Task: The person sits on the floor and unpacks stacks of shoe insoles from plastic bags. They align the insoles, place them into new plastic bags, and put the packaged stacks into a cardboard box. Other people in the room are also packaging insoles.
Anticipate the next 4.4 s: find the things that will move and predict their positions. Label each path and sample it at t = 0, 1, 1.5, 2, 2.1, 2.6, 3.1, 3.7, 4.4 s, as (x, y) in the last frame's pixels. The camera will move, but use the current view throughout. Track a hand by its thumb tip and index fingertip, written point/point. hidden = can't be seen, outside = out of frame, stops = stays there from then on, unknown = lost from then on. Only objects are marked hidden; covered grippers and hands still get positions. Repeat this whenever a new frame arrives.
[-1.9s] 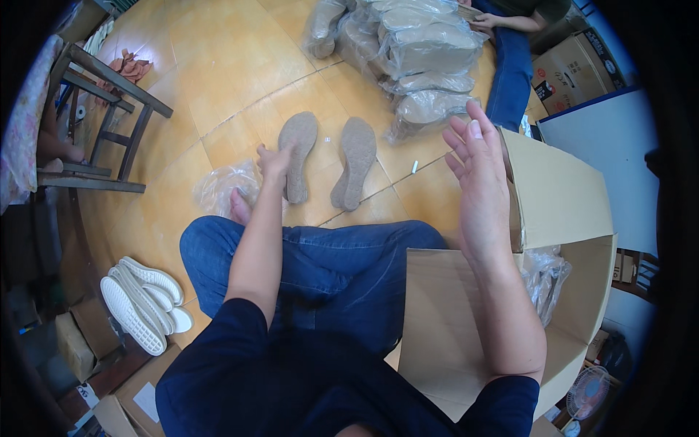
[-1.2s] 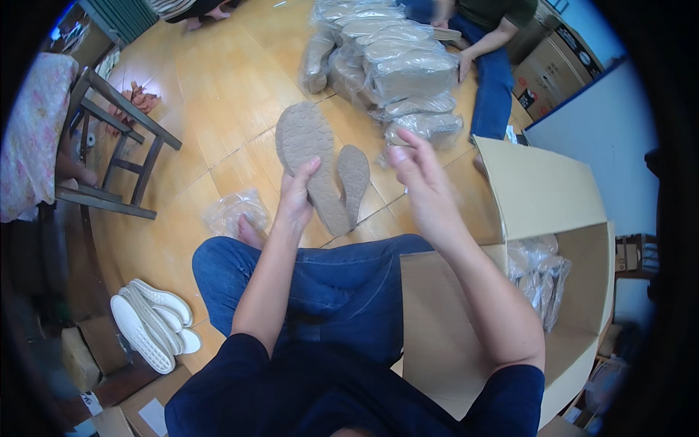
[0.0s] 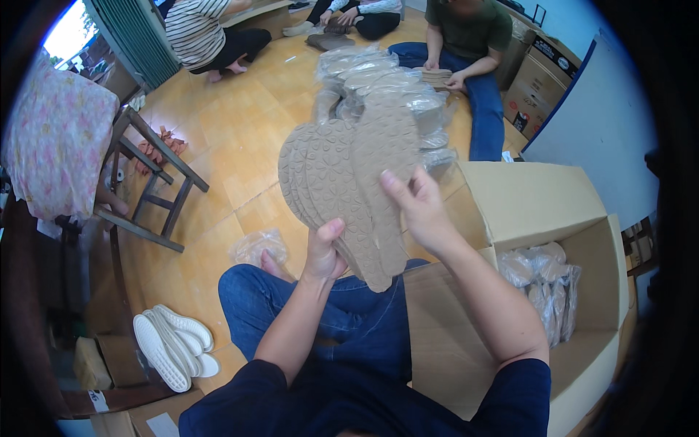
left hand: (339, 222)/(348, 187) (330, 214)/(341, 190) (341, 217)/(345, 193) (348, 221)/(351, 194) (348, 221)/(351, 194) (337, 217)/(346, 190) (319, 220)/(331, 191) (317, 222)/(326, 194) (335, 205)/(344, 189)
right hand: (385, 179)/(380, 164) (397, 186)/(400, 152) (395, 174)/(408, 143) (403, 163)/(427, 134) (405, 162)/(426, 135) (382, 182)/(385, 157) (398, 175)/(425, 136) (406, 163)/(404, 141) (416, 162)/(402, 155)

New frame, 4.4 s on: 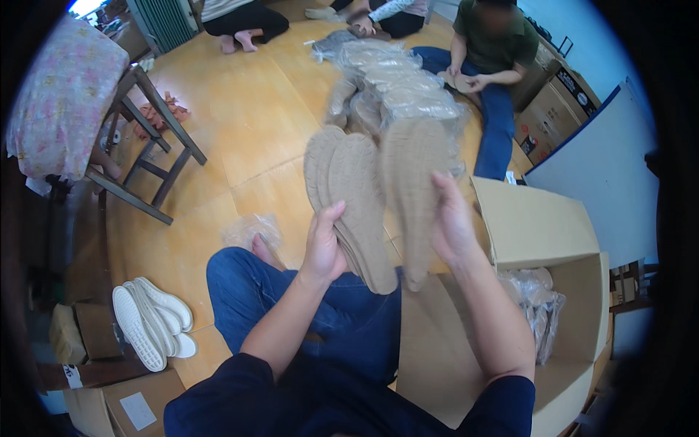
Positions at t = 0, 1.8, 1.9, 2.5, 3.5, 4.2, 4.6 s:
stack of tan insoles: (349, 202) (357, 213) (360, 213) (377, 193) (313, 192) (327, 217) (326, 214)
tan insole: hidden hidden hidden hidden hidden (329, 217) (309, 187)
left hand: (347, 201)/(356, 186) (302, 194)/(338, 172) (301, 193)/(336, 173) (327, 182)/(349, 167) (309, 182)/(308, 181) (320, 212)/(314, 212) (299, 182)/(299, 180)
right hand: (437, 171)/(421, 161) (408, 195)/(389, 193) (411, 192)/(393, 190) (434, 172)/(408, 170) (400, 192)/(420, 188) (403, 234)/(424, 227) (342, 215)/(375, 196)

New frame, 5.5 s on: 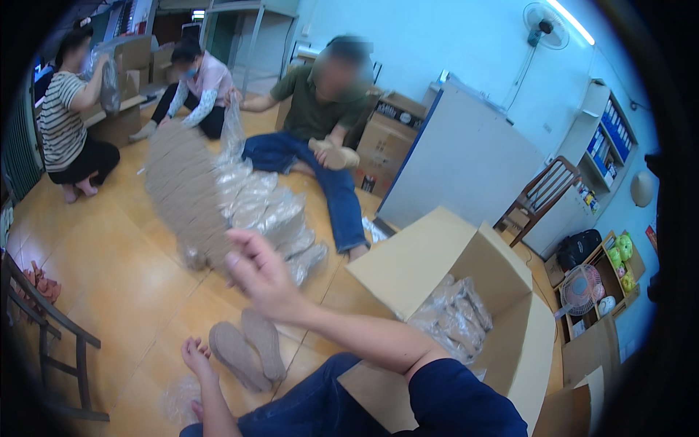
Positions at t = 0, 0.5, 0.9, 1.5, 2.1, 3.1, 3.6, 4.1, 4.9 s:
stack of tan insoles: (237, 355) (237, 355) (236, 354) (235, 353) (231, 349) (215, 335) (212, 336) (227, 353) (214, 325)
stack of tan insoles: (263, 341) (263, 341) (263, 341) (263, 341) (254, 346) (250, 326) (247, 325) (257, 341) hidden
tan insole: (194, 202) (415, 70) hidden hidden hidden hidden hidden hidden hidden
tan patterned insole: hidden hidden hidden hidden hidden hidden hidden (262, 338) (246, 325)
left hand: (189, 339)/(190, 338) (196, 335)/(195, 333) (209, 337)/(198, 339) (236, 353)/(214, 360) (237, 352)/(222, 353) (215, 337)/(219, 333) (215, 338)/(215, 332) (233, 351)/(214, 352) (240, 333)/(233, 322)
right hand: (234, 259)/(228, 236) (349, 89)/(360, 87) unknown

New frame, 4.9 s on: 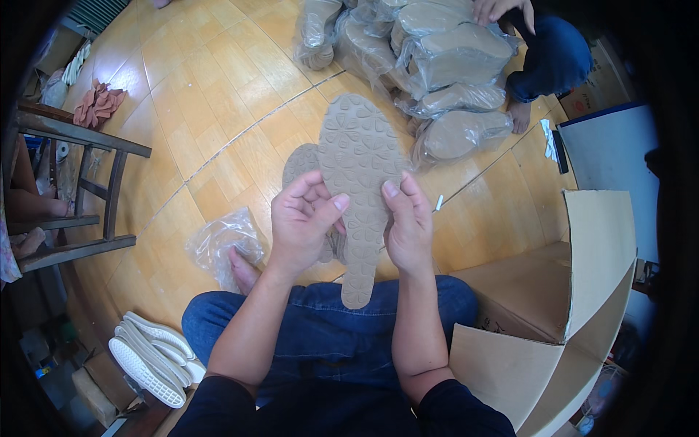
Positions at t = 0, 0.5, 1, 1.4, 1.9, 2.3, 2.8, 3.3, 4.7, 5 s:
stack of tan insoles: (301, 169) (301, 169) (301, 169) (304, 193) (316, 192) (316, 192) (316, 192) (316, 192) (314, 198) (313, 189)
tan patterned insole: (360, 186) (352, 182) (449, 158) (392, 167) (379, 167) (375, 165) (367, 162) (388, 157) (351, 190) hidden
tan patterned insole: hidden hidden hidden (303, 185) (280, 180) (249, 161) (321, 166) (323, 161) (311, 190) hidden
left hand: (343, 196)/(340, 170) (332, 189)/(325, 171) (308, 169)/(307, 158) (319, 205)/(276, 178) (292, 186)/(277, 182) (210, 154)/(236, 136) (305, 165)/(298, 138) (312, 173)/(297, 146) (310, 187)/(290, 188) (315, 185)/(298, 188)
right hand: (388, 183)/(375, 165) (372, 198)/(365, 169) (456, 165)/(457, 155) (409, 167)/(407, 161) (398, 164)/(395, 158) (397, 165)/(393, 155) (387, 168)/(386, 152) (407, 166)/(411, 155) (353, 190)/(368, 176) (349, 188)/(358, 186)

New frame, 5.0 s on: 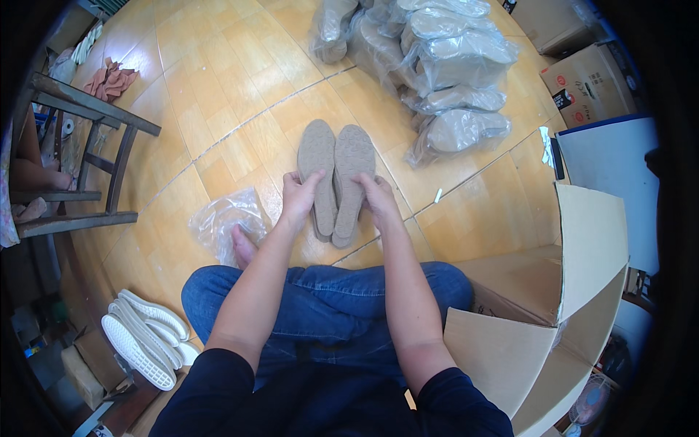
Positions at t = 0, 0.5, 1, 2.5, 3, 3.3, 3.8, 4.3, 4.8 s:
stack of tan insoles: (318, 175) (326, 178) (338, 182) (314, 170) (325, 178) (323, 171) (327, 183) (343, 174) (329, 226)
stack of tan insoles: (353, 180) (348, 183) (361, 188) (378, 168) (344, 192) (343, 185) (334, 205) (357, 192) (344, 248)
left hand: (321, 171)/(304, 173) (336, 175)/(301, 154) (345, 191)/(317, 165) (324, 192)/(293, 162) (337, 182)/(294, 153) (348, 214)/(315, 157) (344, 229)/(327, 163) (348, 209)/(326, 153) (302, 227)/(293, 163)
right hand: (353, 176)/(361, 175) (342, 170)/(376, 161) (352, 168)/(394, 159) (389, 160)/(413, 129) (344, 174)/(378, 156) (369, 161)/(384, 157) (367, 158)/(377, 148) (395, 162)/(420, 157) (344, 240)/(343, 182)

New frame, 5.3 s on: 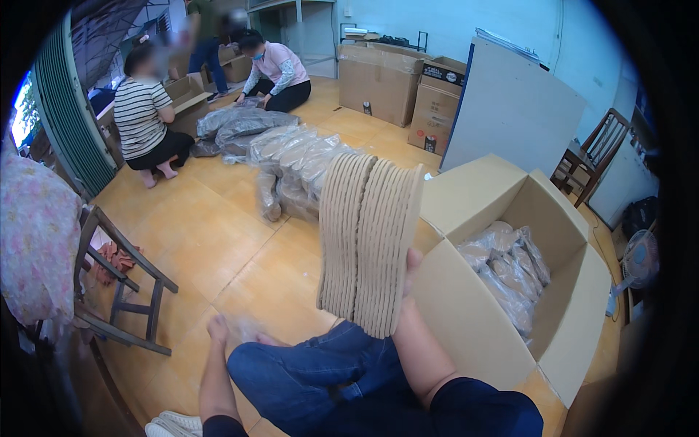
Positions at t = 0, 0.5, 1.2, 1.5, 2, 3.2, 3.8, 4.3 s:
stack of tan insoles: (342, 235) (352, 262) (381, 261) (364, 277) (326, 303) (329, 299) (331, 288) (311, 298)
stack of tan insoles: (384, 249) (390, 266) (412, 261) (392, 273) (343, 304) (337, 303) (339, 292) (319, 301)
clear plastic bag: (242, 331) (258, 209) (263, 263) (286, 282) (285, 276) (303, 232) (309, 252) (295, 269)
left hand: (225, 315)/(222, 315) (224, 198)/(222, 189) (270, 272)/(255, 263) (267, 268)/(264, 261) (275, 256)/(288, 230) (285, 271)/(308, 236) (302, 296)/(267, 264) (304, 305)/(302, 281)
right hand: (415, 245)/(363, 223) (415, 262)/(367, 242) (430, 258)/(393, 244) (406, 270)/(375, 262) (358, 325)/(333, 291) (337, 309)/(332, 268) (339, 297)/(328, 282) (324, 310)/(317, 280)

